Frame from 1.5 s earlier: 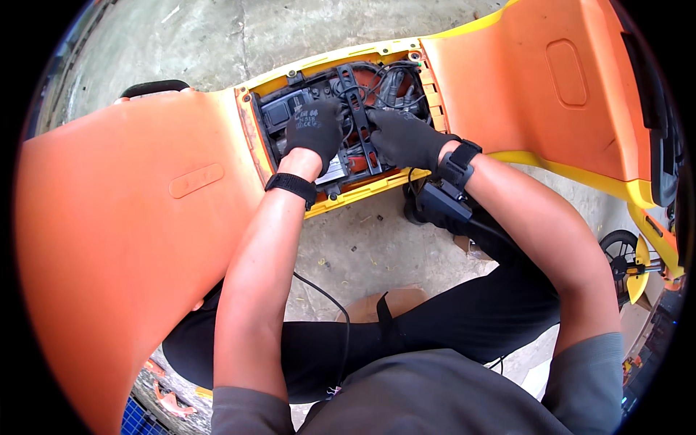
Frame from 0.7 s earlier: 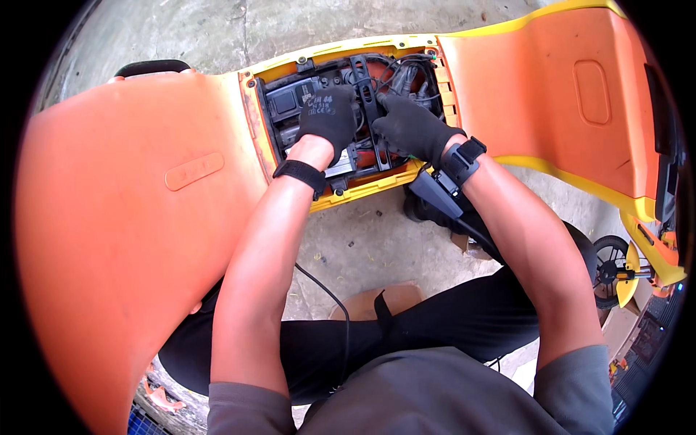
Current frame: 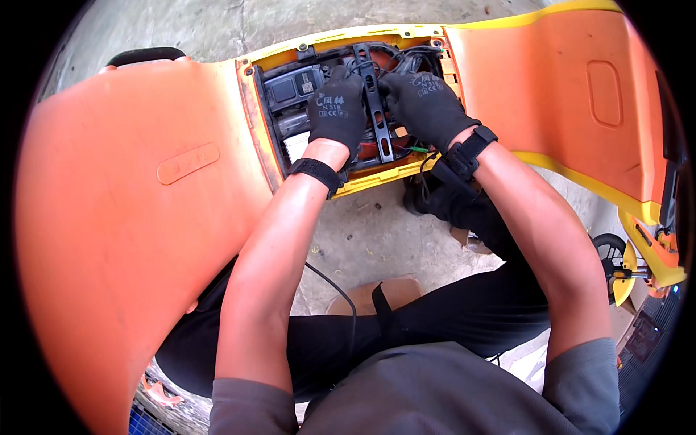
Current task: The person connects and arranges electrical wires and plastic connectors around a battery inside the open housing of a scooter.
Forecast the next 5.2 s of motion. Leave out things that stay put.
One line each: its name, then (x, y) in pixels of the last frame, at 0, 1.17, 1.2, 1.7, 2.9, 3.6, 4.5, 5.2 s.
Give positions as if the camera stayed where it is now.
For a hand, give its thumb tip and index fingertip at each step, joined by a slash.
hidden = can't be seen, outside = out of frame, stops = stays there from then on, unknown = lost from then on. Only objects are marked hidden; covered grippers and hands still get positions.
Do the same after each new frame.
black cable with teal socket: (359, 78) (357, 88) (357, 89) (373, 85) (416, 92) (404, 94) (385, 114) (382, 131)
left hand: (352, 97)/(356, 90) (357, 108)/(342, 103) (356, 109)/(341, 103) (355, 110)/(343, 92) (351, 84)/(346, 70) (344, 69)/(343, 64) (380, 123)/(386, 107) (377, 140)/(384, 125)
right hand: (393, 97)/(387, 86) (392, 91)/(392, 82) (393, 91)/(392, 82) (390, 96)/(388, 83) (460, 112)/(463, 100) (456, 115)/(441, 101) (456, 131)/(448, 126) (413, 226)/(411, 220)

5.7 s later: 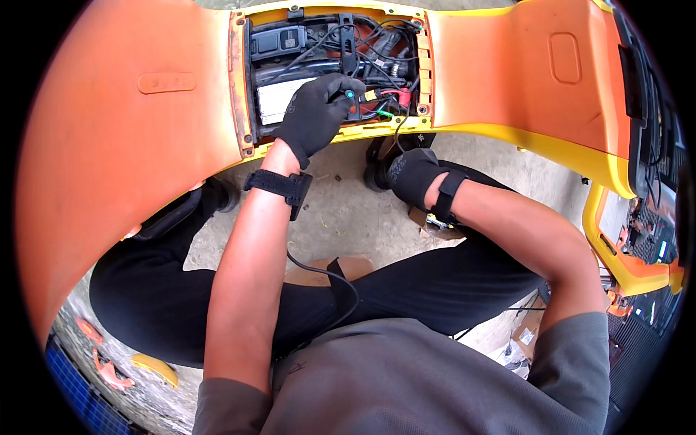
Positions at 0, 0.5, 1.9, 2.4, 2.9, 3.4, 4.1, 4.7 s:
black cable with teal socket: (349, 95) (361, 79) (387, 79) (385, 82) (388, 85) (396, 88) (397, 86) (395, 91)
black cable with blue plug: (398, 135) (430, 83) (407, 80) (401, 81) (399, 85) (404, 87) (404, 81) (401, 87)
left hand: (352, 99)/(362, 87) (361, 87)/(368, 75) (380, 85)/(387, 64) (379, 88)/(386, 73) (378, 88)/(387, 75) (386, 92)/(388, 82) (389, 89)/(391, 84) (391, 93)/(390, 90)
right hand: (402, 182)/(398, 181) (458, 80)/(449, 70) (418, 85)/(398, 82) (419, 89)/(412, 78) (413, 94)/(414, 85) (415, 94)/(421, 86) (413, 91)/(417, 85) (420, 99)/(412, 86)

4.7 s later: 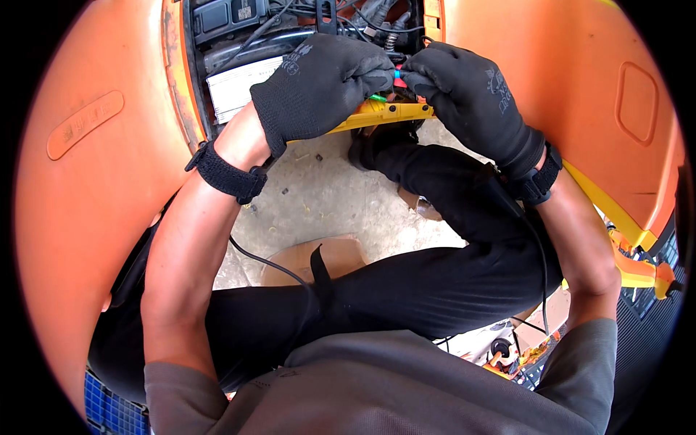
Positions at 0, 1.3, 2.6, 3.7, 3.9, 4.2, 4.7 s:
black cable with teal socket: (390, 74) (393, 74) (343, 88) (350, 83) (351, 84) (354, 82) (359, 83)
black cable with blue plug: (401, 74) (400, 74) (355, 98) (361, 92) stops
left hand: (386, 79)/(384, 72) (386, 78)/(385, 74) (323, 56)/(350, 71) (331, 51)/(360, 65) (331, 50)/(361, 65) (334, 49)/(360, 66) (346, 49)/(360, 65)
right hand: (424, 87)/(414, 70) (405, 83)/(408, 74) (366, 113)/(375, 110) (371, 108)/(370, 112) (372, 105)/(374, 114) (374, 103)/(377, 116) (372, 97)/(378, 118)

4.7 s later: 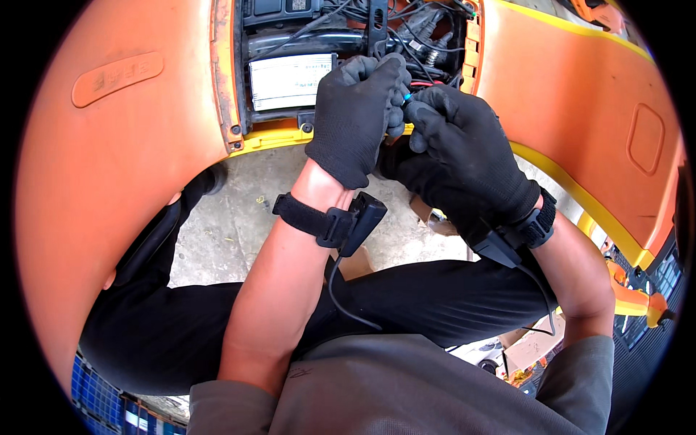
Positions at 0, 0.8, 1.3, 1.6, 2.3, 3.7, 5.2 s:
black cable with teal socket: (402, 91) (377, 93) (393, 81) (395, 66) (412, 80) (402, 84) hidden
black cable with blue plug: (409, 99) (393, 104) (411, 120) (447, 50) (434, 76) (416, 82) (454, 115)
left hand: (395, 58)/(404, 75) (368, 60)/(382, 79) (391, 62)/(378, 30) (386, 52)/(383, 21) (409, 64)/(403, 63) (400, 102)/(389, 80) (439, 91)/(440, 72)
right hand: (415, 107)/(416, 127) (410, 149)/(409, 120) (446, 132)/(431, 102) (470, 92)/(460, 67) (446, 78)/(448, 68) (430, 105)/(420, 91) (468, 134)/(464, 125)

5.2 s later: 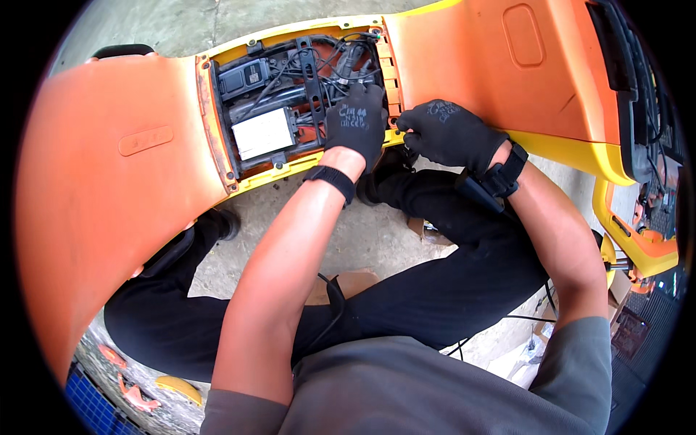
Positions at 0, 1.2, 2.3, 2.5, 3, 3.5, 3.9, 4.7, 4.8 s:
black cable with blue plug: (394, 125) (369, 119) hidden hidden hidden hidden hidden hidden hidden
thin black cable with metal-tipped plug: hidden (346, 51) (346, 51) (346, 51) (346, 51) (342, 64) (332, 70) (336, 92) (336, 91)
left hand: (381, 110)/(378, 95) (353, 146)/(354, 129) (349, 138)/(349, 121) (342, 135)/(342, 121) (284, 114)/(282, 106) (303, 124)/(301, 113) (317, 131)/(313, 118) (323, 138)/(315, 115) (323, 137)/(316, 114)
right hand: (409, 136)/(407, 130) (387, 131)/(376, 117) (385, 48)/(389, 37) (383, 48)/(386, 36) (378, 37)/(380, 30) (351, 93)/(347, 82) (339, 82)/(334, 70) (349, 89)/(332, 77) (348, 89)/(330, 77)

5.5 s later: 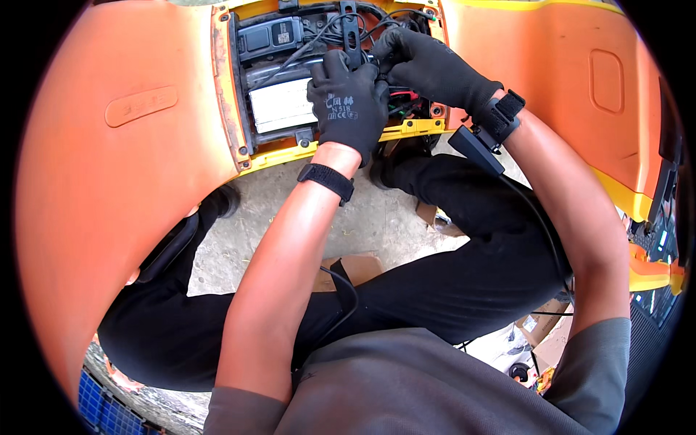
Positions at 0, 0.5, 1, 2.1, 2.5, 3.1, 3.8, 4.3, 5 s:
thin black cable with metal-tipped plug: (373, 59) (387, 59) stops
right hand: (390, 67)/(379, 57) (406, 55)/(398, 55) (401, 66)/(394, 65) (414, 60)/(395, 65) (408, 59)/(395, 61) (405, 65)/(393, 58) (400, 71)/(394, 62) (399, 66)/(396, 63) (401, 62)/(405, 71)

